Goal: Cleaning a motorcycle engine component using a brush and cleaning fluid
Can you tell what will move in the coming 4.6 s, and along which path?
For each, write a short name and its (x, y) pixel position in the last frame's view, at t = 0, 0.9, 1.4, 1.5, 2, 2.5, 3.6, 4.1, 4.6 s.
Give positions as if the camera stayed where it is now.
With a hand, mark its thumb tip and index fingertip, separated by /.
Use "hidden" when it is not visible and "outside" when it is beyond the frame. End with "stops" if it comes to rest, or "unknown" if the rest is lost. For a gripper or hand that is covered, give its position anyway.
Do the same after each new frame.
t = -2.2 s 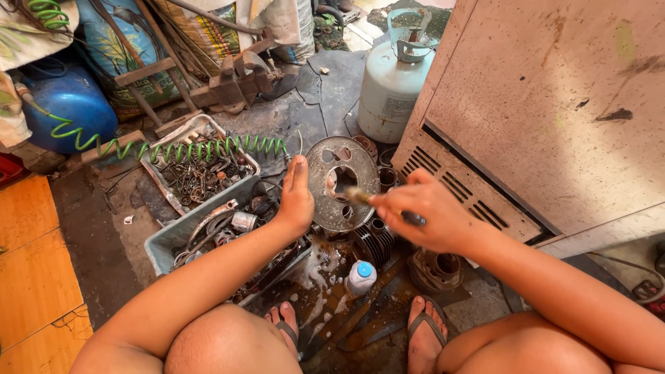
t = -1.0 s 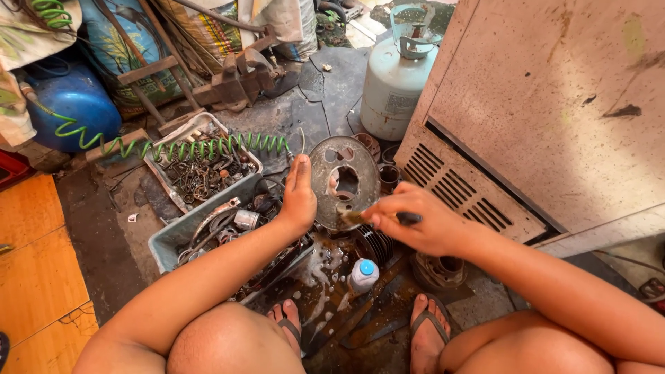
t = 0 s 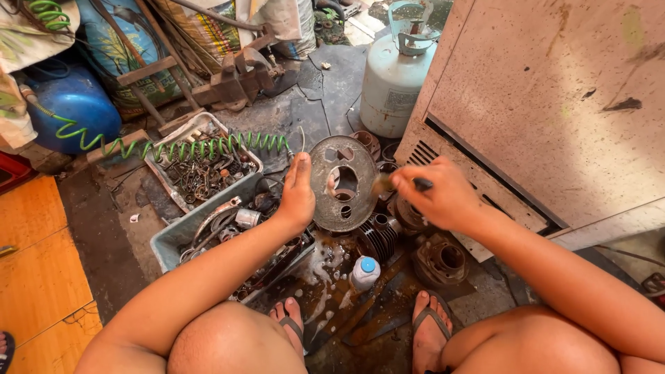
round metal plate with holes: (342, 184) (347, 191) (348, 193) (350, 197) (358, 207) (352, 200) (356, 201) (345, 189) (339, 184)
paintbrush with black-tipped wooden handle: (401, 184) (401, 191) (399, 192) (403, 180) (381, 209) (390, 199) (394, 174) (397, 199) (381, 223)
left hand: (303, 160)/(305, 158) (307, 163)/(315, 163) (311, 163)/(314, 162) (314, 165)/(317, 164) (329, 174)/(335, 169) (326, 173)/(325, 165) (329, 175)/(330, 167) (310, 166)/(313, 159) (301, 166)/(305, 159)
right hand: (392, 181)/(393, 194) (392, 190)/(403, 208) (387, 197)/(400, 214) (393, 183)/(404, 197) (373, 214)/(378, 225) (382, 198)/(377, 204) (390, 177)/(405, 197) (389, 194)/(400, 208) (369, 217)/(370, 232)

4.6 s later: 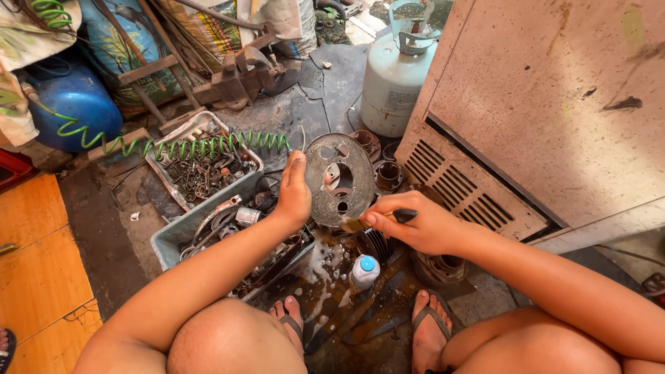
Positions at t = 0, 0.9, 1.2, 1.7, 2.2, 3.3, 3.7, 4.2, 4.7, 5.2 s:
round metal plate with holes: (338, 180) (351, 185) (345, 181) (344, 180) (344, 181) (353, 201) (355, 203) (354, 204) (353, 199) (351, 195)
paintbrush with black-tipped wooden handle: (379, 219) (374, 211) (376, 215) (385, 204) (386, 202) (406, 176) (405, 178) (380, 194) (378, 199) (379, 199)
left hand: (299, 162)/(304, 155) (312, 164)/(325, 166) (309, 164)/(322, 169) (304, 161)/(310, 157) (307, 161)/(308, 156) (321, 169)/(329, 168) (321, 173)/(333, 172) (322, 163)/(354, 190) (323, 163)/(324, 164) (331, 166)/(323, 164)
right hand: (368, 213)/(369, 228) (366, 206)/(360, 215) (367, 212)/(363, 222) (372, 207)/(380, 219) (376, 205)/(385, 214) (398, 173)/(409, 189) (394, 177)/(403, 191) (375, 198)/(376, 209) (372, 204)/(379, 220) (373, 202)/(377, 210)

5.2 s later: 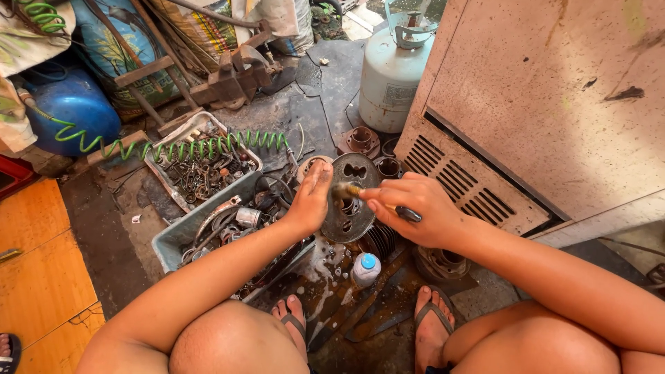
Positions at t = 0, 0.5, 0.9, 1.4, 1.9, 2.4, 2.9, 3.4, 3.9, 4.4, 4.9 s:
round metal plate with holes: (349, 197) (345, 192) (337, 184) (340, 181) (344, 189) (326, 166) (358, 191) (361, 187) (345, 190) (351, 199) (353, 200)
paintbrush with black-tipped wooden handle: (377, 202) (371, 209) (379, 210) (377, 221) (396, 190) (419, 162) (401, 173) (384, 185) (383, 191) (367, 209) (368, 209)
left hand: (329, 168)/(321, 166) (321, 163)/(319, 162) (306, 161)/(310, 160) (305, 156)/(303, 155) (306, 161)/(307, 160) (294, 151)/(297, 150) (331, 168)/(329, 164) (312, 168)/(345, 174) (315, 161)/(327, 163) (327, 173)/(329, 168) (326, 176)/(331, 169)
right hand: (371, 204)/(375, 212) (362, 215)/(365, 226) (370, 214)/(374, 224) (368, 223)/(370, 240) (389, 195)/(397, 202) (414, 154)/(406, 164) (386, 172)/(386, 181) (384, 208)/(386, 209) (385, 203)/(375, 195) (364, 221)/(362, 225) (362, 214)/(357, 220)

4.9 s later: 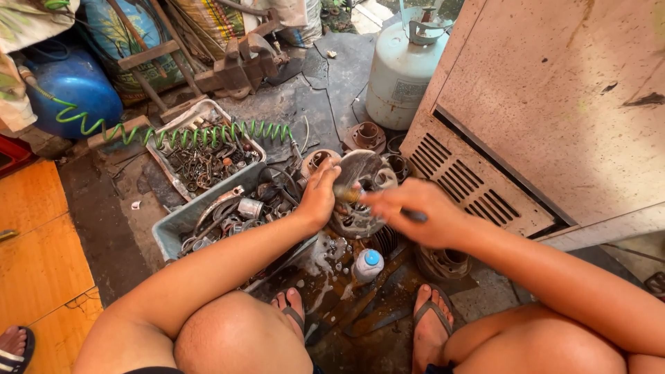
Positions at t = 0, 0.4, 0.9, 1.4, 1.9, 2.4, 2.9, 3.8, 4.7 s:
round metal plate with holes: (361, 194) (356, 179) (348, 173) (352, 171) (353, 170) (345, 169) (344, 170) (344, 167) (359, 197)
paintbrush with black-tipped wooden handle: (381, 204) (378, 198) (384, 213) (379, 206) (382, 205) (392, 201) (423, 173) (408, 188) (412, 172)
left hand: (335, 168)/(339, 162) (328, 161)/(335, 156) (323, 154)/(334, 152) (322, 153)/(333, 151) (320, 152)/(330, 154) (312, 150)/(321, 151) (309, 147)/(318, 151) (309, 143)/(319, 148) (337, 160)/(344, 168)
right hand: (376, 209)/(369, 215) (377, 205)/(363, 196) (376, 216)/(372, 216) (379, 211)/(371, 209) (382, 207)/(368, 203) (389, 205)/(384, 211) (419, 173)/(415, 172) (402, 193)/(404, 195) (410, 180)/(400, 175)

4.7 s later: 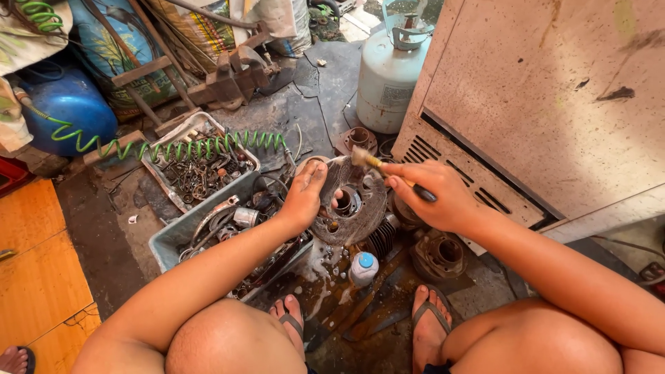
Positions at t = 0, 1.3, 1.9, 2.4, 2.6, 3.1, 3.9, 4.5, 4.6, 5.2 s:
round metal plate with holes: (346, 201) (345, 188) (343, 187) (340, 185) (343, 190) (342, 190) (337, 189) (339, 187) (340, 192) (350, 196)
paintbrush with black-tipped wooden handle: (393, 173) (374, 193) (372, 213) (379, 196) (378, 186) (392, 176) (393, 203) (387, 217) (387, 208) (411, 180)
left hand: (323, 165)/(331, 173) (317, 157)/(329, 167) (305, 157)/(317, 166) (302, 160)/(309, 169) (309, 160)/(315, 165) (309, 161)/(314, 166) (304, 159)/(307, 164) (310, 167)/(312, 169) (315, 167)/(316, 168) (342, 184)/(342, 186)
right hand: (392, 181)/(382, 177) (368, 205)/(362, 199) (367, 219)/(365, 216) (375, 207)/(378, 207) (377, 197)/(366, 188) (389, 180)/(378, 176) (382, 207)/(391, 209) (380, 215)/(387, 223) (384, 206)/(374, 210) (404, 185)/(402, 180)

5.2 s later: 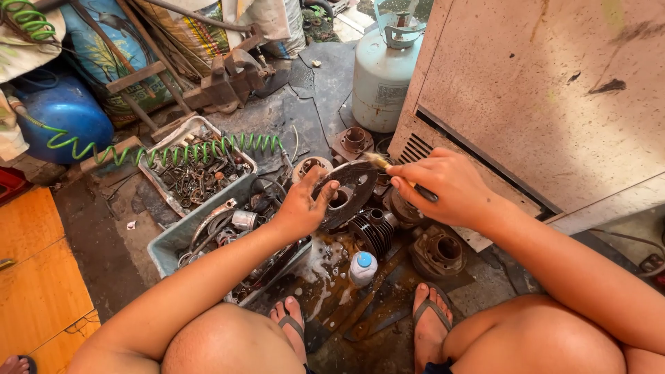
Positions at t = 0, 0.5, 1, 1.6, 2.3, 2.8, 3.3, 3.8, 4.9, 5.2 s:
round metal plate with holes: (343, 195) (335, 196) (333, 188) (321, 174) (318, 170) (313, 163) (320, 195) (326, 206) (341, 210) (340, 208)
paintbrush with black-tipped wooden handle: (401, 177) (374, 187) (388, 173) (389, 177) (389, 185) (381, 190) (373, 211) (374, 197) (392, 179) (393, 168)
left hand: (334, 184)/(335, 185) (339, 184)/(331, 180) (318, 177)/(312, 176) (306, 161)/(296, 155) (293, 160)/(284, 154) (285, 153)/(283, 152) (320, 162)/(310, 170) (337, 170)/(313, 176) (348, 223)/(333, 190) (346, 213)/(340, 185)
right hand: (395, 182)/(392, 178) (371, 197)/(363, 193) (383, 181)/(377, 174) (382, 180)/(383, 186) (379, 186)/(372, 193) (370, 189)/(363, 190) (367, 208)/(353, 214) (377, 198)/(361, 200) (391, 176)/(374, 176) (399, 160)/(379, 160)

